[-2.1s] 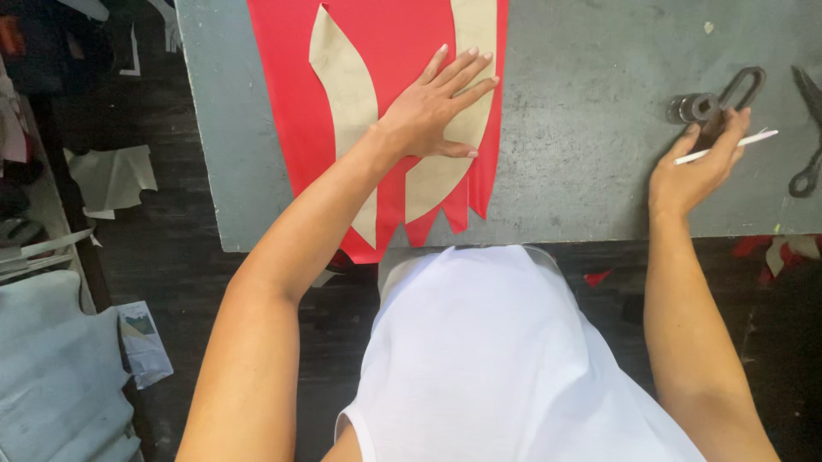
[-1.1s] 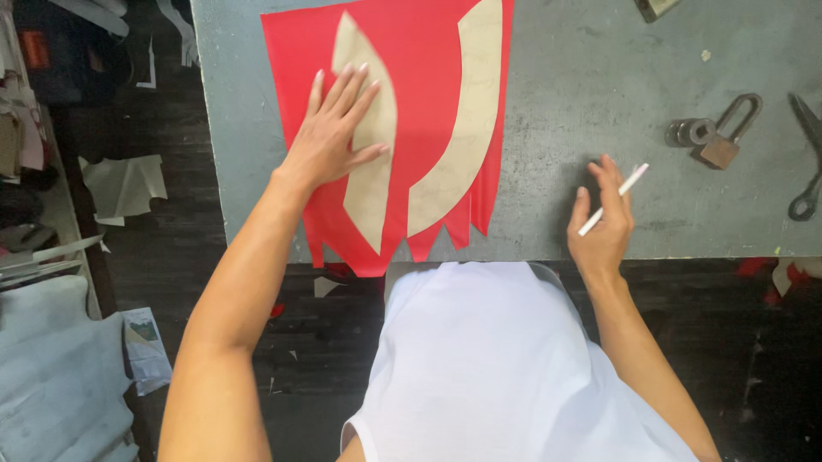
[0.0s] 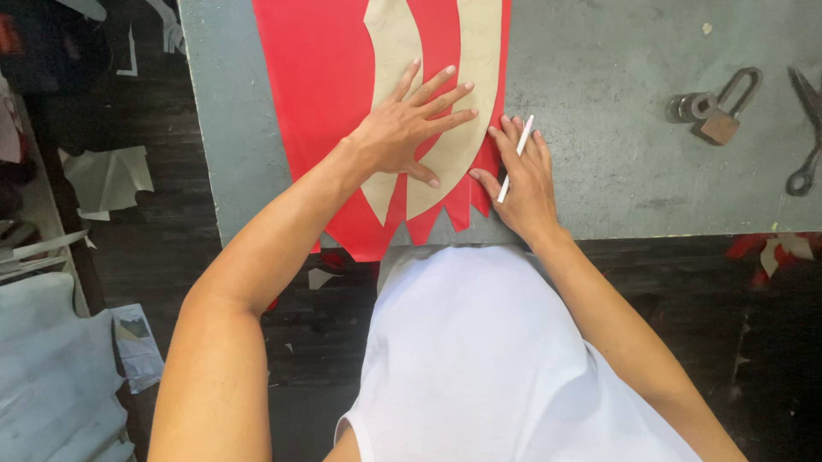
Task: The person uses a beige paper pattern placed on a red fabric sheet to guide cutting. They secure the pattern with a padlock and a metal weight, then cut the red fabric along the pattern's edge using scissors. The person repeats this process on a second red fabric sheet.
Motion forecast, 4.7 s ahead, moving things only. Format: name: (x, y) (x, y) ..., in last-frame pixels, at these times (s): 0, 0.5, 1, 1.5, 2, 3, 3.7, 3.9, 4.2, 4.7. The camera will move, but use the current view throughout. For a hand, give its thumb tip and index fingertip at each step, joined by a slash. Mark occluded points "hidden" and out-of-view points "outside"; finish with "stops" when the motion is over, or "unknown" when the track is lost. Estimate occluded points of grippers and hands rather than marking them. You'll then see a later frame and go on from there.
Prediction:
white marking pencil: (515, 159) (526, 162) (530, 165) (539, 164) (532, 164) (506, 161) (507, 158) (512, 158) (656, 152) (700, 134)
curved beige pattern piece: (474, 100) (468, 100) (475, 99) (475, 99) (475, 99) (489, 86) (487, 89) (490, 87) (473, 83) (473, 83)
long-shackle rusty padlock: (726, 113) (726, 113) (726, 113) (726, 113) (726, 113) (726, 113) (726, 113) (726, 113) (726, 113) (681, 74)
left hand: (430, 191)/(478, 109) (441, 186)/(473, 116) (439, 176)/(471, 111) (446, 173)/(476, 107) (444, 183)/(494, 110) (479, 106)/(503, 49) (471, 122)/(504, 47) (466, 132)/(505, 46) (462, 134)/(503, 48) (458, 145)/(506, 48)
right hand: (473, 174)/(494, 128) (472, 177)/(506, 129) (472, 174)/(514, 130) (491, 166)/(531, 125) (478, 171)/(517, 127) (473, 171)/(482, 135) (471, 169)/(482, 132) (478, 167)/(489, 131) (605, 144)/(647, 108) (654, 147)/(684, 106)

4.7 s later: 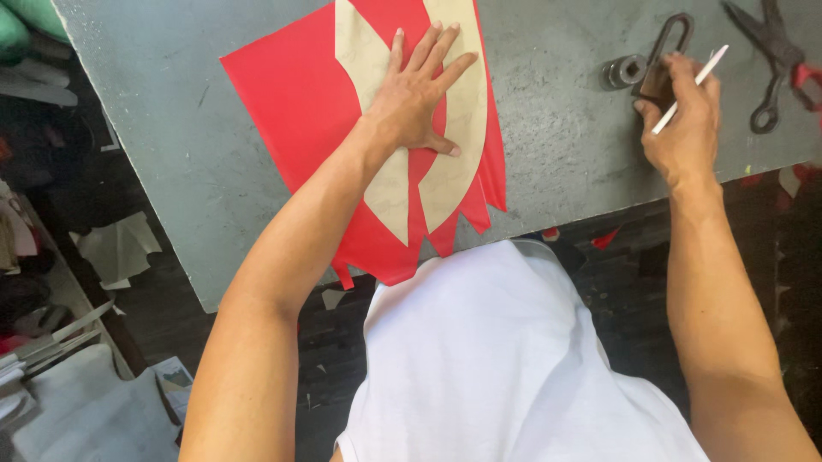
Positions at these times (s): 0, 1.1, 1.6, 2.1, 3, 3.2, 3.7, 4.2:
white marking pencil: (690, 90) outside outside outside (641, 78) (625, 62) (514, 83) (714, 49)
long-shackle rusty padlock: (664, 64) (632, 43) (632, 43) (632, 43) (632, 43) (632, 43) (632, 43) (677, 23)
round metal socket weight: (625, 72) (625, 72) (625, 72) (625, 72) (591, 79) (565, 67) (477, 55) (477, 55)
left hand: (449, 157)/(473, 53) (451, 163)/(472, 55) (446, 169)/(473, 63) (448, 171)/(477, 66) (442, 183)/(456, 154) (438, 183)/(454, 151) (434, 190)/(451, 159) (427, 197)/(444, 171)
right hand: (646, 112)/(666, 66) (662, 11)/outside outside (456, 13)/outside (580, 102)/(596, 61) (557, 86)/(572, 46) (475, 107)/(486, 59) (646, 58)/(682, 35)

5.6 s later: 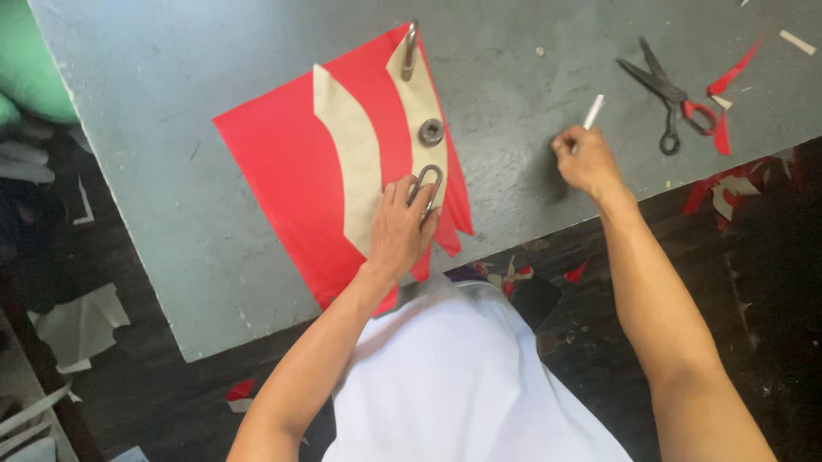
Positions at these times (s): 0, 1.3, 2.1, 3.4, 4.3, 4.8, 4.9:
white marking pencil: (587, 123) (607, 102) hidden hidden hidden hidden hidden
long-shackle rusty padlock: (424, 193) (443, 194) (458, 187) stops
scissors with red-wrapped handle: (673, 96) (692, 135) (481, 322) (427, 278) (438, 273) (449, 266) (450, 267)
left hand: (438, 212)/(433, 183) (403, 218)/(424, 194) (448, 221)/(493, 177) (443, 220)/(478, 180) stops
right hand: (551, 147)/(556, 145) (679, 154)/(692, 129) (453, 374)/(450, 357) (366, 303)/(374, 306) (375, 297)/(383, 301) (386, 293)/(393, 294) (387, 295)/(394, 296)

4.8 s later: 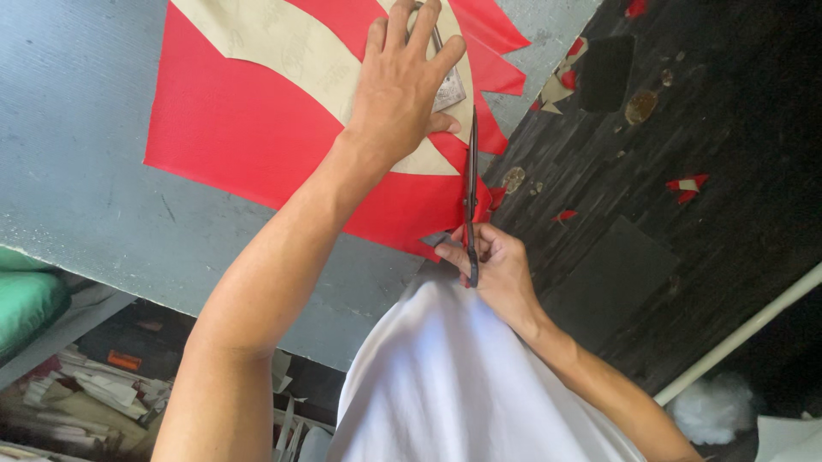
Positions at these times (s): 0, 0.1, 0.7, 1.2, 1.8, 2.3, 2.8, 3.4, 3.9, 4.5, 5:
scissors with red-wrapped handle: (471, 199) (473, 198) (473, 182) (476, 176) (480, 151) (477, 151) (478, 139) (480, 118) (479, 116) (482, 105) (473, 104)
left hand: (452, 126)/(456, 43) (452, 126)/(456, 43) (444, 127)/(450, 45) (444, 126)/(452, 43) (443, 128)/(441, 30) (439, 128)/(437, 10) (436, 132)/(429, 6) (432, 136)/(424, 5) (433, 136)/(418, 3) (436, 142)/(415, 8) (389, 15)/outside
right hand: (441, 249)/(451, 242) (443, 250)/(453, 243) (448, 237)/(458, 229) (452, 234)/(462, 225) (462, 213)/(469, 203) (458, 211)/(466, 202) (462, 201)/(472, 187) (465, 184)/(477, 173) (470, 184)/(482, 170) (471, 168)/(482, 153) (469, 167)/(485, 150)

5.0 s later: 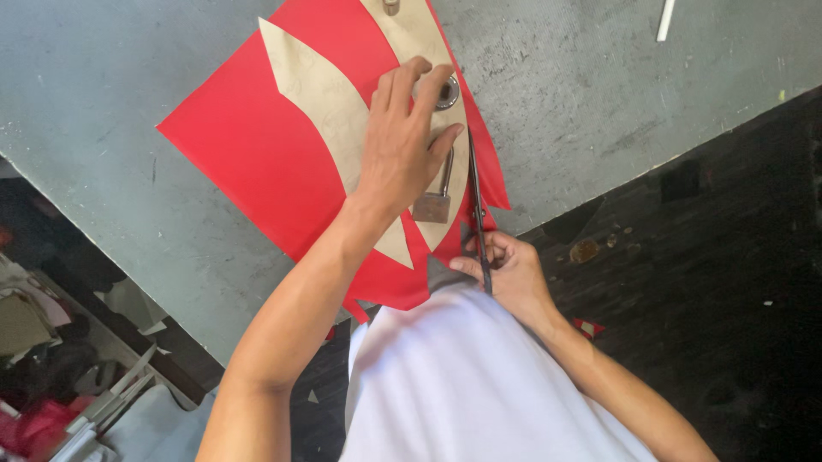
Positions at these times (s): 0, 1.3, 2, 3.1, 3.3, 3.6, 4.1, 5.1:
scissors with red-wrapped handle: (478, 216) (490, 185) (490, 169) (488, 173) (488, 172) (490, 174) (491, 170) (493, 143)
left hand: (453, 131)/(448, 72) (459, 148)/(452, 87) (455, 148)/(448, 81) (413, 46)/outside (414, 36)/outside (416, 35)/outside (415, 35)/outside (419, 25)/outside
right hand: (454, 263)/(470, 254) (470, 238)/(487, 231) (473, 222)/(488, 216) (473, 229)/(487, 219) (471, 230)/(486, 220) (472, 230)/(487, 221) (475, 225)/(491, 216) (470, 191)/(489, 180)

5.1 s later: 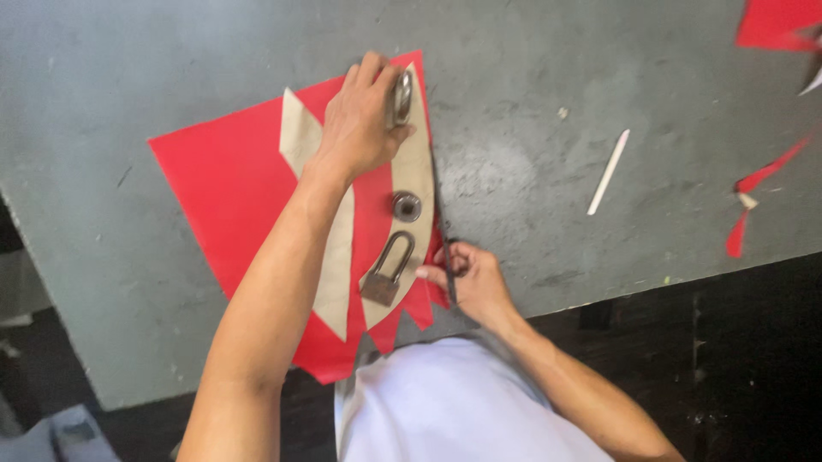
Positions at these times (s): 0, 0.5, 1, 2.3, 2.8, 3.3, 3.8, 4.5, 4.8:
scissors with red-wrapped handle: (444, 237) (445, 218) (445, 211) (441, 185) (441, 174) (441, 164) (437, 150) (445, 174) (478, 308)
right hand: (417, 273)/(435, 268) (421, 261)/(436, 261) (420, 257)/(437, 256) (418, 233)/(438, 233) (419, 221)/(435, 220) (419, 210)/(434, 210) (417, 199)/(434, 199) (427, 226)/(451, 227) (471, 357)/(481, 339)

